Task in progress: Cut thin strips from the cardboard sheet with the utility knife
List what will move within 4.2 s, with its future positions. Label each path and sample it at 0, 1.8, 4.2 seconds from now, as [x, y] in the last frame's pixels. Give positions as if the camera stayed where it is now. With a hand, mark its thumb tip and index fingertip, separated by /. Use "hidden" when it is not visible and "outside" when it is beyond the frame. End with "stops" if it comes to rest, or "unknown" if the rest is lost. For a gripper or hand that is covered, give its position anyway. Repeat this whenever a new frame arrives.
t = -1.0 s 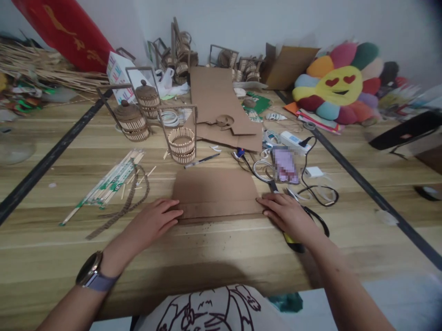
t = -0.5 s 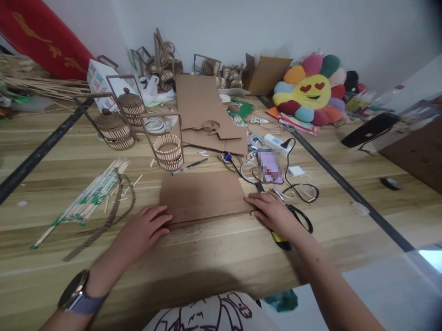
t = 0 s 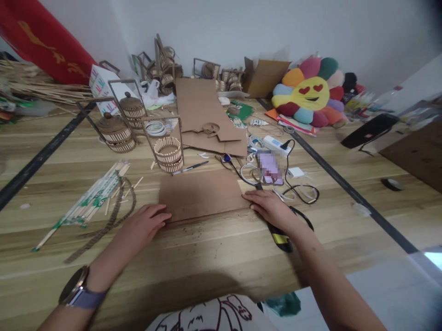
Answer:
left hand: [163, 220]/[170, 216] [194, 211]/[206, 210] [194, 213]/[216, 204]
right hand: [252, 204]/[242, 197] [252, 203]/[238, 195] [239, 206]/[229, 198]

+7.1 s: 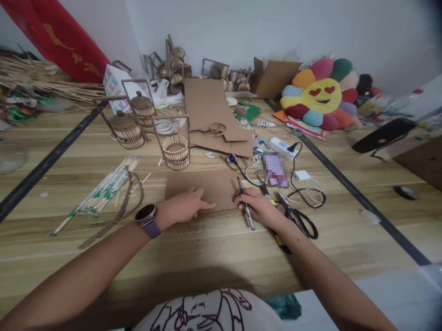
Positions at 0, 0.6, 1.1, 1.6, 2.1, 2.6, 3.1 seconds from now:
left hand: [196, 209]/[216, 207] [196, 210]/[216, 207] [202, 207]/[213, 210] [205, 203]/[230, 204] [200, 209]/[227, 206] stops
right hand: [240, 204]/[235, 205] [240, 204]/[235, 206] [246, 198]/[240, 196] unknown

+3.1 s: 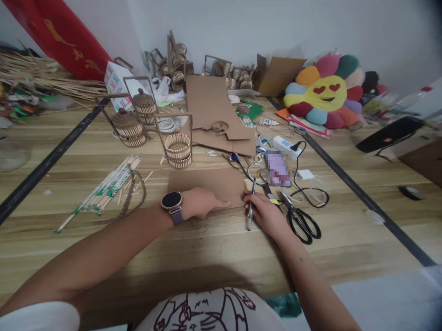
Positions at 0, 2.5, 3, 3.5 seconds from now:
black pen: [251, 204] [236, 216] [292, 211] [219, 231]
right hand: [250, 206]/[243, 204] [218, 214]/[213, 214] [272, 204]/[269, 206] [202, 227]/[194, 225]

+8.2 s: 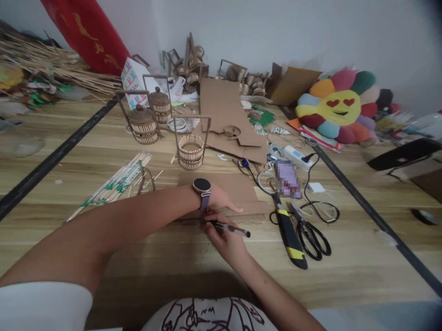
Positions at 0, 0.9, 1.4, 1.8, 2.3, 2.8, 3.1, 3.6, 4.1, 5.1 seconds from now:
narrow straight cardboard strip: [222, 211] [224, 212] [223, 210] [218, 190] [215, 187] stops
black pen: [229, 227] [267, 192] [236, 169] stops
black and yellow utility knife: [289, 234] [289, 234] [293, 237] [298, 229] [295, 214] [293, 211] [299, 212] [285, 208] [275, 206] [290, 244]
left hand: [224, 212]/[237, 211] [229, 212]/[239, 209] [204, 211]/[217, 210] [197, 193]/[200, 189] [183, 200]/[186, 196] [186, 205]/[187, 200] [194, 211]/[193, 206] [195, 212]/[197, 208] [202, 222]/[207, 220] [192, 210]/[194, 207]
right hand: [209, 224]/[204, 223] [272, 199]/[269, 195] [281, 226]/[286, 217] [297, 230]/[293, 220] [280, 184]/[274, 188] [270, 189]/[257, 189] [268, 190]/[258, 190] [262, 194]/[256, 194] [257, 202]/[254, 192] [257, 204]/[251, 194]

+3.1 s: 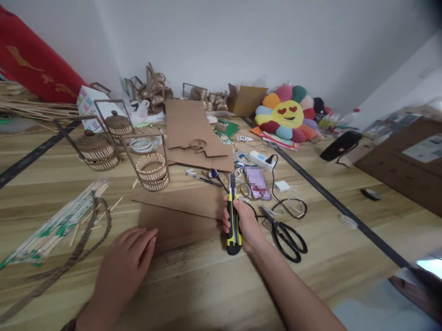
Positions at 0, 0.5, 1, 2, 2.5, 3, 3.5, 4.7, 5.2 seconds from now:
narrow straight cardboard strip: [182, 205] [182, 205] [182, 205] [182, 205] [174, 204] [179, 196] stops
black and yellow utility knife: [233, 220] [226, 217] [216, 217] [215, 264] [206, 258] [204, 255] [196, 251] [178, 243] [182, 236]
left hand: [154, 239]/[157, 232] [156, 240]/[161, 234] [168, 250]/[176, 245] [155, 238]/[160, 233] [163, 228]/[167, 221] [170, 220]/[170, 216] [182, 219]/[185, 203] stops
right hand: [231, 198]/[225, 200] [228, 203]/[224, 203] [224, 213]/[221, 202] [221, 215]/[216, 206] [211, 227]/[205, 217] [215, 216]/[212, 210] [208, 234]/[204, 231] [203, 229]/[199, 233] [204, 229]/[201, 232]

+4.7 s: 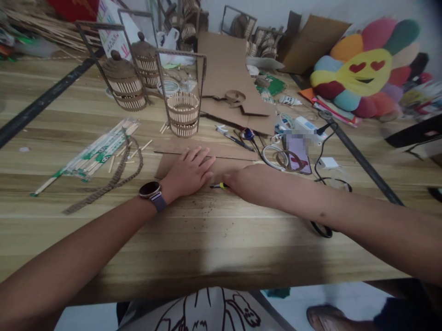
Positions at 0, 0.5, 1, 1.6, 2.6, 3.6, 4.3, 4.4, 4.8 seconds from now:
black and yellow utility knife: [228, 186] [229, 186] [231, 188] [242, 188] [260, 192] [277, 194] [295, 197] [291, 191] [228, 186]
left hand: [211, 173]/[214, 159] [211, 174]/[213, 159] [210, 174]/[214, 160] [211, 174]/[213, 160] [210, 174]/[213, 160] [210, 174]/[213, 161] [211, 174]/[215, 161] [211, 173]/[215, 160] [200, 155]/[204, 149]
right hand: [233, 186]/[227, 189] [234, 187]/[229, 189] [239, 186]/[231, 187] [256, 187]/[238, 185] [267, 189]/[252, 187] [279, 195]/[273, 193] [296, 197]/[296, 197] [290, 193]/[291, 193] [225, 190]/[225, 186]

